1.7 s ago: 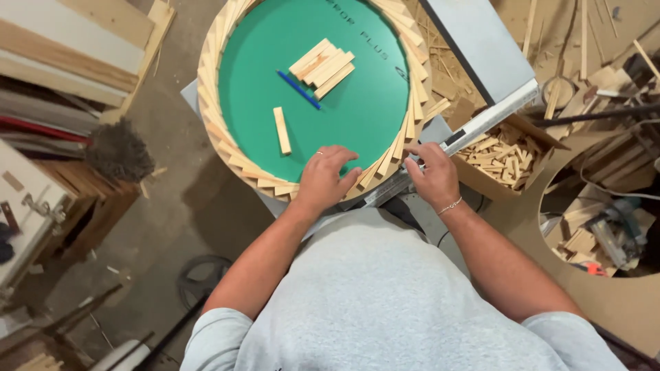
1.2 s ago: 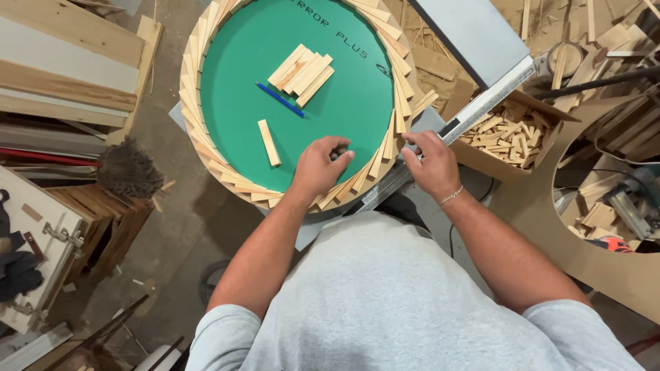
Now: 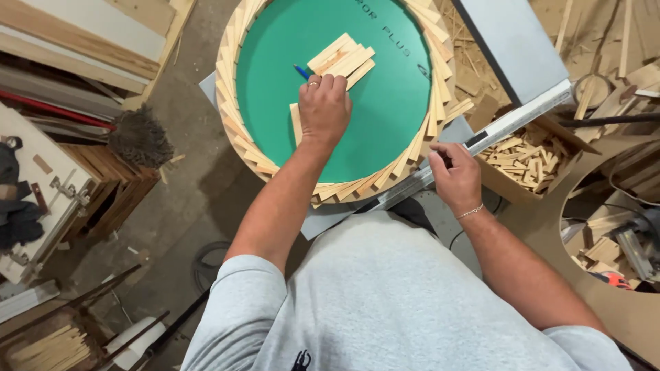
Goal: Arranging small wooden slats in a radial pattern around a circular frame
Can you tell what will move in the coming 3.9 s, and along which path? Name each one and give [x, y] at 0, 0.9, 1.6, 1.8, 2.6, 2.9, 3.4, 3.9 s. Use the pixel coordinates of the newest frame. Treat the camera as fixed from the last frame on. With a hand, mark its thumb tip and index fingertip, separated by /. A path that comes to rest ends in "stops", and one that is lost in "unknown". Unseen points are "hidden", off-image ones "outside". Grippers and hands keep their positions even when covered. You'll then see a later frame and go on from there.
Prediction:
small pale wooden slat: [356, 76] [425, 148] [430, 164] [426, 154] [425, 144] [424, 139] [425, 135] [435, 118]
left hand: [342, 92]/[339, 92] [414, 162]/[413, 158] [411, 152]/[412, 134] [409, 154]/[417, 133] [408, 157]/[418, 137] [408, 157]/[417, 137] [413, 139]/[419, 116] [419, 123]/[428, 107]
right hand: [433, 153]/[430, 145] [425, 170]/[426, 164] [427, 181]/[436, 178] [419, 166]/[429, 162] [418, 166]/[429, 144] [421, 161]/[428, 146] [424, 155]/[433, 146] [444, 141]/[449, 122]

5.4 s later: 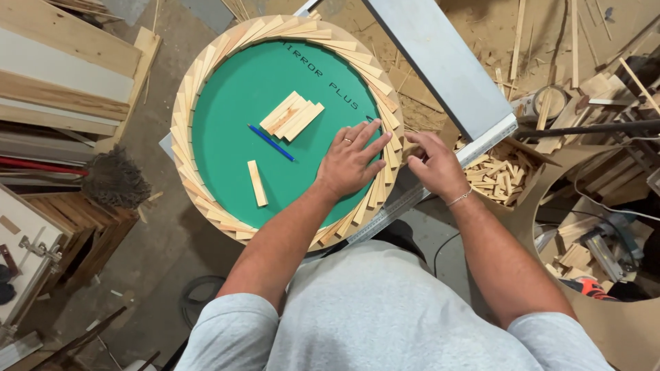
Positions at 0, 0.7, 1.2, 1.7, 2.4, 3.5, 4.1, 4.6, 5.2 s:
left hand: [388, 162]/[391, 135] [387, 167]/[394, 139] [390, 168]/[393, 139] [390, 168]/[394, 139] [387, 153]/[377, 117] [381, 124]/[360, 88] [377, 125]/[360, 89] [371, 123]/[357, 101] [379, 128]/[368, 110]
right hand: [411, 158]/[406, 132] [400, 148]/[395, 136] [408, 135]/[400, 122] [408, 132]/[401, 120] [407, 117]/[406, 102] [393, 92]/[392, 87] [387, 94]/[385, 90] [393, 96]/[390, 91] [389, 111]/[390, 103]

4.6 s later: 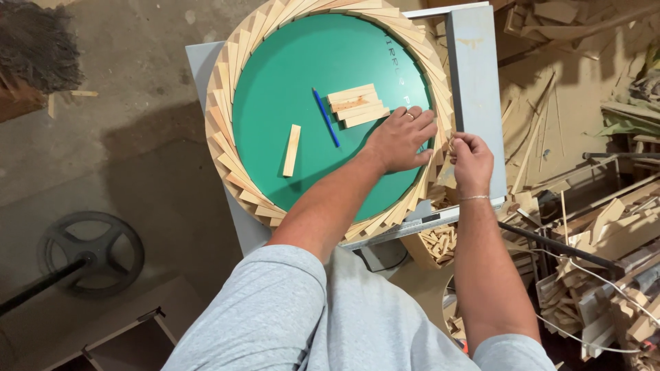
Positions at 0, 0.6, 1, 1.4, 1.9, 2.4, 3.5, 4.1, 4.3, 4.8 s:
left hand: [432, 154]/[432, 129] [433, 161]/[434, 142] [433, 161]/[434, 142] [429, 157]/[424, 145] [427, 151]/[425, 137] [427, 151]/[425, 142] [426, 148]/[425, 143] [426, 152]/[423, 147] stops
right hand: [458, 141]/[455, 136] [450, 151]/[451, 146] [454, 154]/[453, 147] [449, 169]/[449, 165] [447, 165]/[448, 159] [449, 179]/[450, 178] [444, 184]/[448, 181] [453, 174]/[455, 173] [449, 173]/[454, 172] [449, 178]/[449, 179]

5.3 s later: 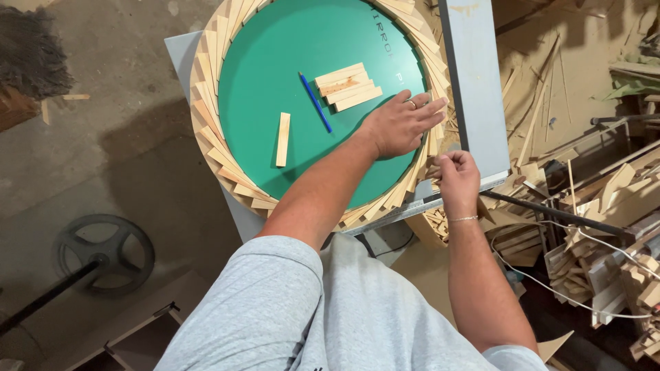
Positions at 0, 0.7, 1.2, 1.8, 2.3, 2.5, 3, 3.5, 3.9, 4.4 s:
left hand: [420, 135]/[442, 116] [424, 139]/[440, 117] [425, 138]/[440, 118] [420, 135]/[440, 117] [415, 119]/[411, 115] [417, 128]/[410, 123] [418, 132]/[411, 125] [429, 147]/[414, 126] [416, 142]/[410, 137] [406, 169]/[417, 163]
right hand: [440, 157]/[442, 157] [431, 173]/[432, 171] [408, 201]/[417, 187] [415, 187]/[417, 175] [415, 187]/[419, 175] [413, 186]/[418, 177] [415, 185]/[419, 176] [418, 187]/[422, 176] [399, 208]/[407, 198] [400, 202]/[406, 195]

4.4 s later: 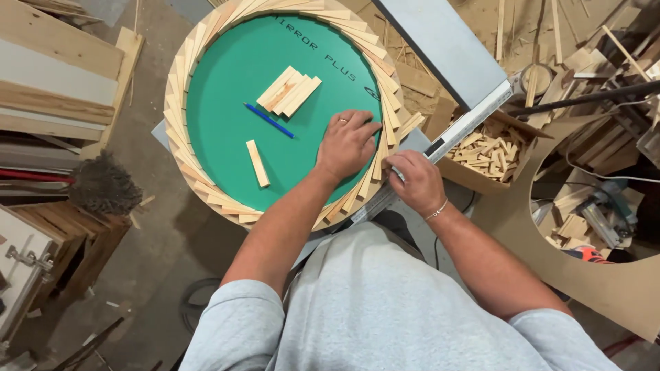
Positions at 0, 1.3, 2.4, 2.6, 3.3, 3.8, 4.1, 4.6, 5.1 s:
left hand: [372, 138]/[379, 127] [368, 137]/[368, 136] [366, 139]/[368, 138] [366, 139]/[367, 138] [367, 141]/[367, 140] [365, 140]/[367, 137] [350, 180]/[352, 166] [353, 204]/[351, 178] [353, 202]/[350, 174]
right hand: [387, 169]/[387, 160] [383, 181]/[384, 172] [372, 201]/[371, 191] [374, 195]/[372, 185] [378, 193]/[376, 184] [371, 201]/[373, 194] [367, 204]/[371, 194] [363, 192]/[365, 191] [366, 194]/[367, 187]

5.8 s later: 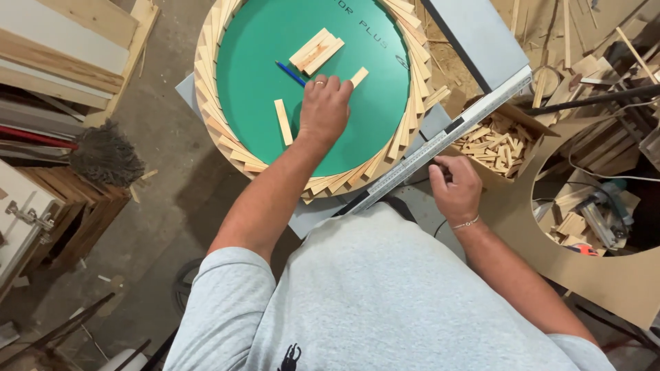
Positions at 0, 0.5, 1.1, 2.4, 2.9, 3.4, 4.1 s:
small pale wooden slat: [352, 85] [415, 162] [382, 202] [382, 167] [384, 158] [387, 151] [387, 150]
left hand: [343, 97]/[343, 94] [397, 179]/[405, 172] [394, 195]/[391, 189] [371, 173]/[378, 155] [371, 173]/[377, 154] [371, 173]/[377, 154] [363, 155]/[373, 144]
right hand: [433, 165]/[436, 158] [397, 170]/[393, 173] [377, 218]/[378, 214] [372, 198]/[387, 183] [375, 179]/[386, 171] [378, 171]/[388, 173] [379, 174]/[392, 176]

